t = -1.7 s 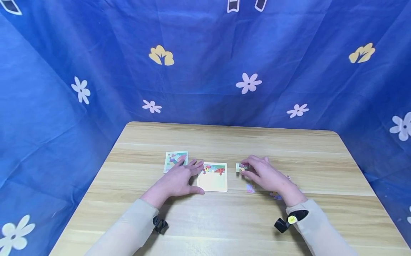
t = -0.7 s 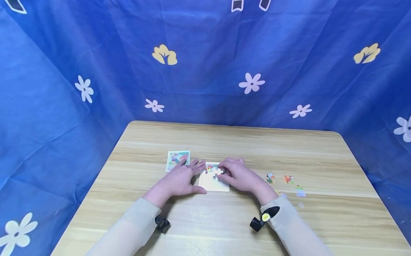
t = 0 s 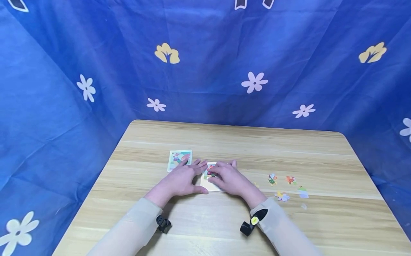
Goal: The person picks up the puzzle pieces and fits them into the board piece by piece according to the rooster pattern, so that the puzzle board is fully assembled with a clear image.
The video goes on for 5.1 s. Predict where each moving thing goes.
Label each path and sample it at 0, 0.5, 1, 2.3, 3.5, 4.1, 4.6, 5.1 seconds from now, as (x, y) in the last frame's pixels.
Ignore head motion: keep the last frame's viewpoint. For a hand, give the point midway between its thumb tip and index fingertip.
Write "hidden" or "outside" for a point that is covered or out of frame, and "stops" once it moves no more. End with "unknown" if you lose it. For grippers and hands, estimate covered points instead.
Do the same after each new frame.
right hand: (197, 176) (197, 176) (197, 175) (218, 176) (259, 174) (261, 178) stops

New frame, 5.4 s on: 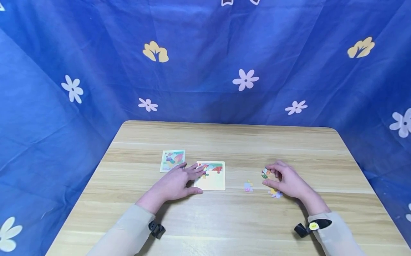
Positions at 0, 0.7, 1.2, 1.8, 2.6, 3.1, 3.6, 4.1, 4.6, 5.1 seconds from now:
dark green multicolored puzzle piece: (266, 174) (264, 173) (254, 170) (229, 169) (208, 173) stops
right hand: (254, 176) (252, 175) (241, 172) (216, 171) (197, 176) stops

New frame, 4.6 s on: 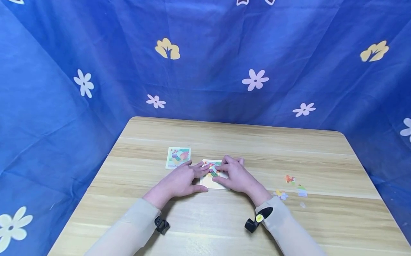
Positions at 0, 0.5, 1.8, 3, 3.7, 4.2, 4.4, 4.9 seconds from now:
right hand: (203, 174) (203, 174) (204, 174) (270, 172) (280, 181) stops

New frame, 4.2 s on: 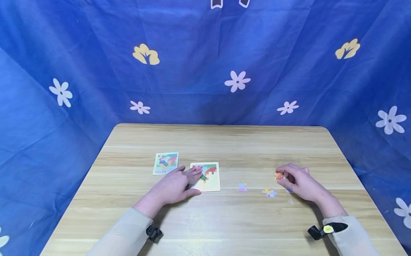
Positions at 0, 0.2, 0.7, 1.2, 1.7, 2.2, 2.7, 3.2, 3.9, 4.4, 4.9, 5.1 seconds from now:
right hand: (267, 178) (267, 178) (267, 180) (265, 179) (266, 181) (274, 179) (280, 177) (280, 183) (268, 180) (265, 180) stops

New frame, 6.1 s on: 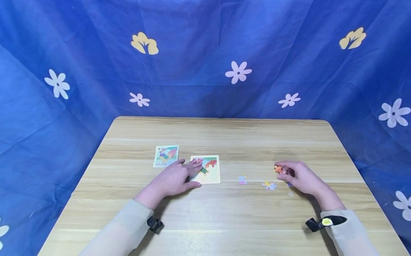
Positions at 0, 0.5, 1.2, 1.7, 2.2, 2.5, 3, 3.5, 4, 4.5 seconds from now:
orange-red puzzle piece: (279, 169) (281, 170) (280, 169) (279, 166) (273, 165) (274, 168) (273, 168) (254, 161) (229, 161) (213, 167)
right hand: (266, 171) (270, 172) (269, 171) (268, 166) (265, 164) (265, 163) (262, 168) (244, 163) (218, 163) (202, 168)

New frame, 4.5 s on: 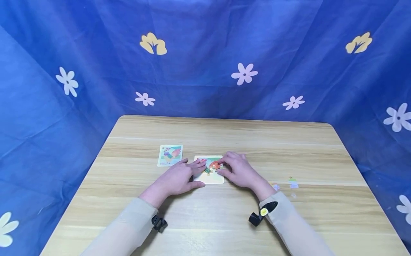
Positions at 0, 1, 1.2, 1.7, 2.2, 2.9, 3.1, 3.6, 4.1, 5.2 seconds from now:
lavender and pink puzzle piece: (247, 180) (247, 180) (247, 180) (247, 180) (247, 180) (247, 180) (247, 181) (247, 179) (246, 180) (231, 178)
right hand: (206, 168) (203, 170) (204, 170) (210, 166) (234, 169) (238, 184) (238, 185) (239, 183) (236, 184) (222, 182)

